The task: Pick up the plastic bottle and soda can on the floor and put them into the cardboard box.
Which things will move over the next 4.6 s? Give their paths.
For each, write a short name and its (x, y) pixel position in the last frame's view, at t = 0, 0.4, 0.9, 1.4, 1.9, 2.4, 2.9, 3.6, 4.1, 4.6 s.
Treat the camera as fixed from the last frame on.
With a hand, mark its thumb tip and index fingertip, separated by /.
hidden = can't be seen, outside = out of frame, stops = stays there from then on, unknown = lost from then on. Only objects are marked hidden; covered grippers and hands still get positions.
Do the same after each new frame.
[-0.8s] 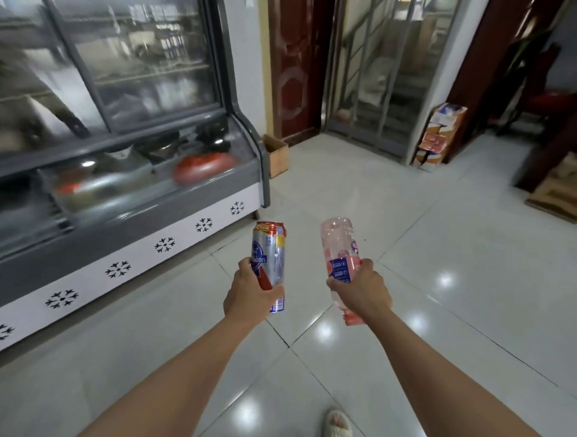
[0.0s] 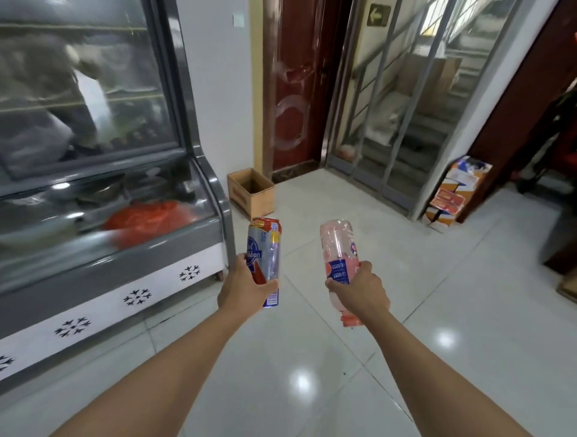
silver and blue drink can: (263, 260) (296, 188) (309, 136) (289, 117) (272, 112) (254, 120) (248, 149) (249, 191) (252, 186) (248, 157)
pink plastic bottle: (342, 269) (353, 192) (346, 137) (320, 114) (294, 108) (273, 117) (262, 147) (258, 189) (257, 184) (255, 158)
left hand: (278, 279)/(249, 258) (307, 198)/(285, 183) (321, 141)/(302, 133) (299, 119)/(284, 113) (281, 112)/(267, 110) (262, 119)/(249, 120) (254, 148)/(244, 150) (253, 192)/(246, 194) (254, 187)/(248, 189) (254, 158)/(248, 160)
right hand: (327, 279)/(356, 269) (342, 197)/(362, 193) (340, 141)/(352, 138) (316, 117)/(326, 113) (292, 109)/(297, 108) (270, 118)/(275, 117) (260, 148)/(265, 147) (256, 190)/(260, 189) (258, 186)/(260, 185) (258, 158)/(260, 157)

